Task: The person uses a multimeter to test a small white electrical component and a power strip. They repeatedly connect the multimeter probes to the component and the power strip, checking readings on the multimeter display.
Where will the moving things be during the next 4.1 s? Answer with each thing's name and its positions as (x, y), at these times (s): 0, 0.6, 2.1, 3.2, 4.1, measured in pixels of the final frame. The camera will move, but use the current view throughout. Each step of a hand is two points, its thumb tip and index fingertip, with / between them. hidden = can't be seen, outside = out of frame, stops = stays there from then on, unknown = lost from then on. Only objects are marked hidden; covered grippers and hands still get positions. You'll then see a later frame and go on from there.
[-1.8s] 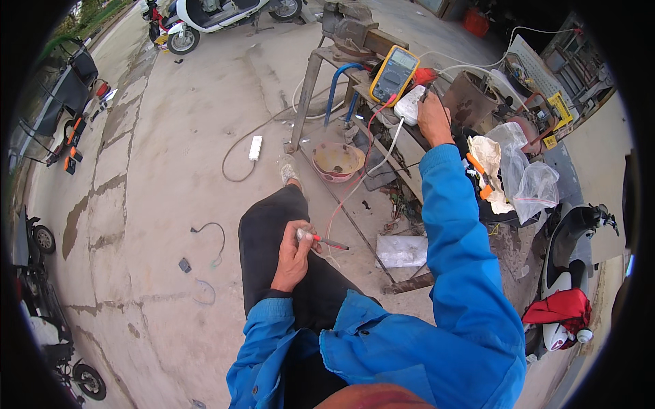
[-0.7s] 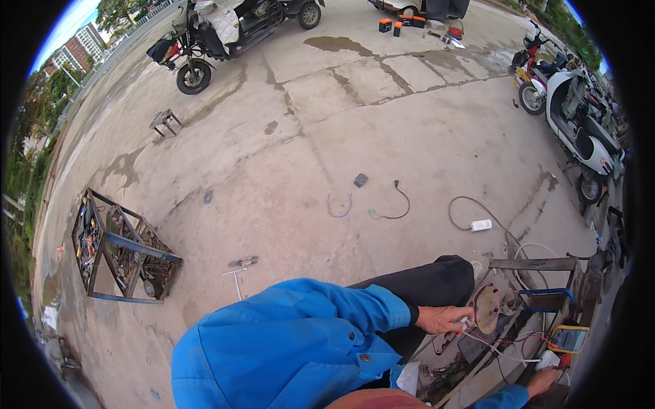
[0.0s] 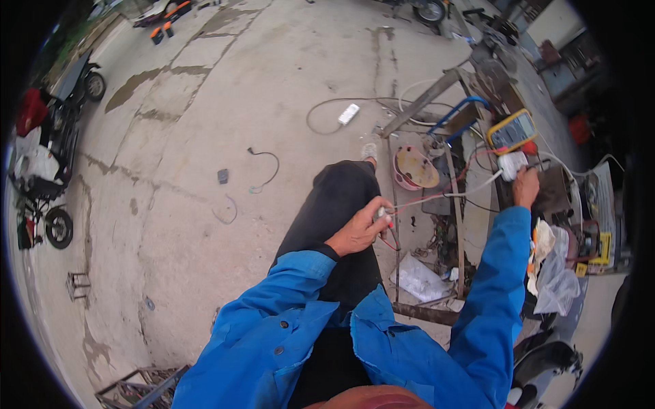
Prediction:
black-tipped multimeter probe: (532, 167) (537, 174) (537, 172) (543, 171) (424, 234)
left hand: (390, 218)/(391, 212) (387, 217)/(389, 212) (387, 216)/(388, 213) (387, 214)/(389, 210) (379, 200)/(384, 197)
right hand: (522, 165)/(526, 172) (527, 167)/(528, 178) (529, 166)/(528, 174) (537, 166)/(537, 171) (409, 237)/(401, 235)

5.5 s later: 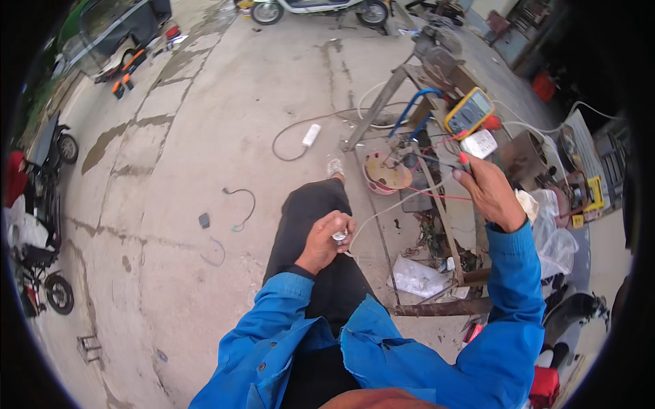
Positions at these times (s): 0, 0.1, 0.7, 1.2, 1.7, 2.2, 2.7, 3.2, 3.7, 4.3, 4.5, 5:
small white round plug on a cord: (339, 237) (341, 228) (377, 242) (369, 227) hidden hidden hidden hidden (348, 244) (343, 240) (346, 240) (337, 238)
red-tipped multimeter probe: (467, 166) (426, 203) (406, 234) (450, 212) (412, 207) (414, 201) (386, 189) (480, 169) (507, 140) (501, 128) (498, 122) hidden
black-tipped multimeter probe: (448, 163) (408, 205) (393, 238) (433, 219) (398, 214) (401, 210) (381, 197) (473, 170) (499, 138) (505, 127) (508, 121) hidden
left hand: (338, 219)/(343, 228) (351, 221)/(353, 225) (379, 244)/(380, 249) (371, 228)/(376, 232) (378, 236)/(381, 238) (380, 243)/(382, 241) (377, 236)/(376, 236) (361, 224)/(369, 221) (355, 221)/(364, 226) (349, 218)/(359, 223) (350, 217)/(361, 224) (331, 216)/(343, 221)
right hand: (468, 170)/(468, 162) (424, 212)/(420, 198) (410, 238)/(408, 225) (439, 205)/(430, 197) (411, 196)/(397, 190) (414, 185)/(401, 177) (384, 214)/(377, 210) (469, 183)/(464, 177) (496, 138)/(492, 137) (484, 133)/(491, 140) (502, 113)/(505, 117) (326, 237)/(333, 211)

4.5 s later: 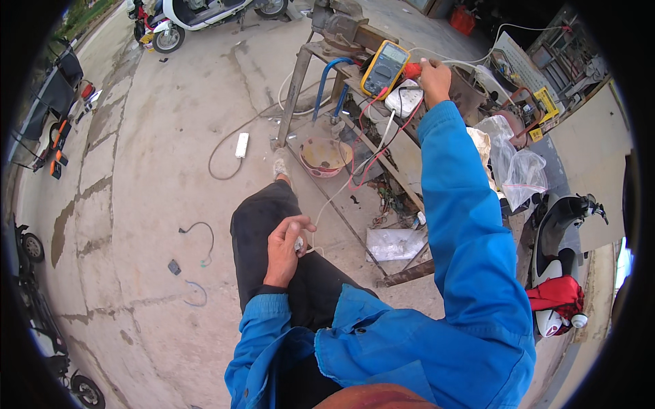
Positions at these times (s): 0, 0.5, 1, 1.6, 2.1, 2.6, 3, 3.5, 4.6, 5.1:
small white round plug on a cord: (299, 243) (288, 246) hidden hidden hidden hidden hidden hidden (322, 234) (327, 228)
left hand: (294, 220)/(308, 221) (276, 225)/(290, 225) (321, 234)/(320, 235) (321, 230)/(328, 236) (319, 232)/(326, 235) (328, 225)/(332, 232) (333, 214)/(341, 215) (322, 221)/(328, 224) (322, 229)/(326, 243) (329, 210)/(332, 225)
right hand: (421, 58)/(425, 61) (273, 252)/(270, 224) (319, 245)/(308, 222) (326, 237)/(316, 217) (329, 241)/(321, 219) (327, 238)/(321, 215) (324, 236)/(318, 211) (312, 240)/(308, 214) (210, 382)/(174, 384) (211, 301)/(202, 296)

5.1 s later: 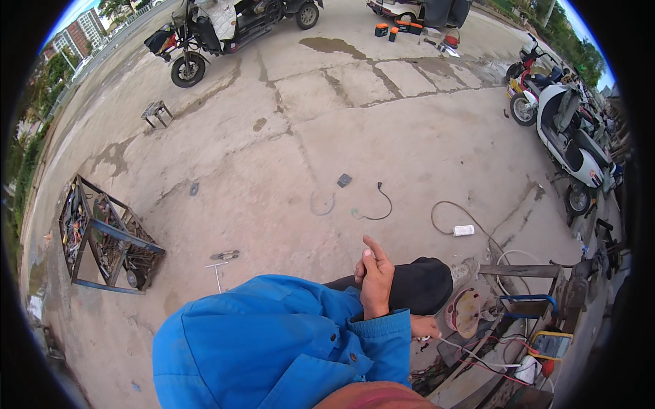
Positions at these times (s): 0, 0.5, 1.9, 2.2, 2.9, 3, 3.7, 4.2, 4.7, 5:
left hand: (441, 336)/(426, 341) (440, 341)/(426, 345) (406, 323)/(391, 329) (420, 325)/(404, 332) (427, 326)/(411, 332) (426, 329)/(410, 335) (437, 332)/(421, 338) (440, 334)/(424, 340) (441, 334)/(423, 339) (444, 341)/(426, 345)
right hand: (366, 249)/(364, 237) (366, 254)/(365, 243) (356, 277)/(386, 246) (356, 261)/(352, 255) (340, 256)/(343, 243) (326, 256)/(343, 224) (355, 254)/(351, 251) (352, 263)/(345, 261) stops

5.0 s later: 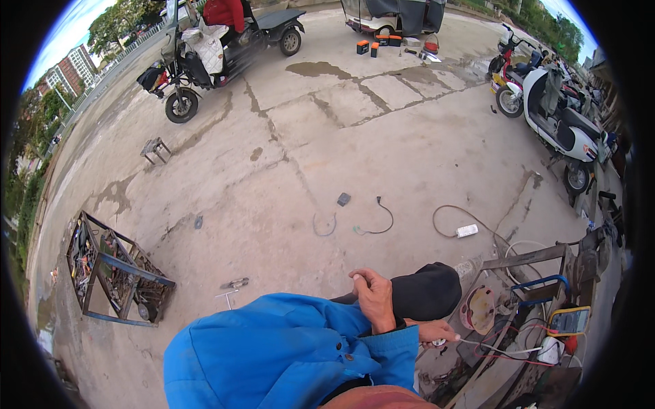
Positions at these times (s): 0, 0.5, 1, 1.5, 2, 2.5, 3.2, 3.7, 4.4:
left hand: (459, 337)/(441, 344) (449, 354)/(450, 347) (444, 354)/(445, 350) (441, 353)/(446, 348) (442, 355)/(446, 350) (446, 352)/(451, 346) (448, 343)/(452, 341) (447, 338)/(449, 339) (449, 335)/(453, 340)

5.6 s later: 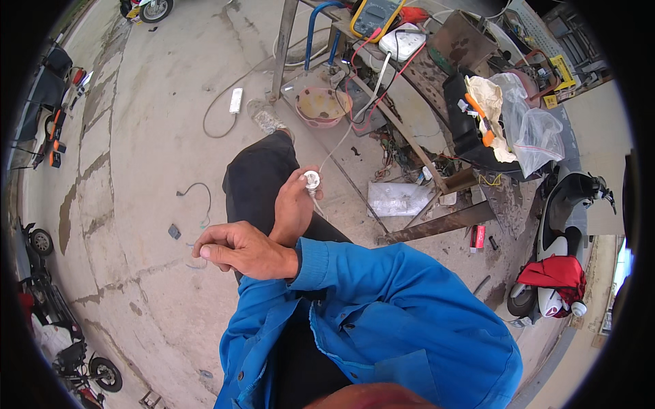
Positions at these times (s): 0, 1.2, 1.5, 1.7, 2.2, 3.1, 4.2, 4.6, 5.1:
small white round plug on a cord: (311, 180) (315, 182) (311, 176) (298, 175) stops
red-tipped multimeter probe: hidden hidden (431, 20) (423, 6) (326, 163) (336, 161) (359, 150) (333, 181) (330, 181)
black-tipped multimeter probe: hidden hidden (424, 24) (415, 20) (319, 188) (326, 189) (322, 200) stops
left hand: (303, 176)/(316, 167) (307, 176)/(319, 169) (302, 171)/(316, 162) (285, 169)/(303, 161) (277, 170)/(294, 158) (291, 174)/(296, 156) stops
right hand: (205, 247)/(200, 251) (410, 30)/(415, 28) (424, 26)/(433, 26) (431, 47)/(431, 36) (342, 198)/(342, 192) (345, 195)/(346, 191) (364, 186)/(360, 168) (366, 201)/(360, 183) (360, 185)/(356, 178)

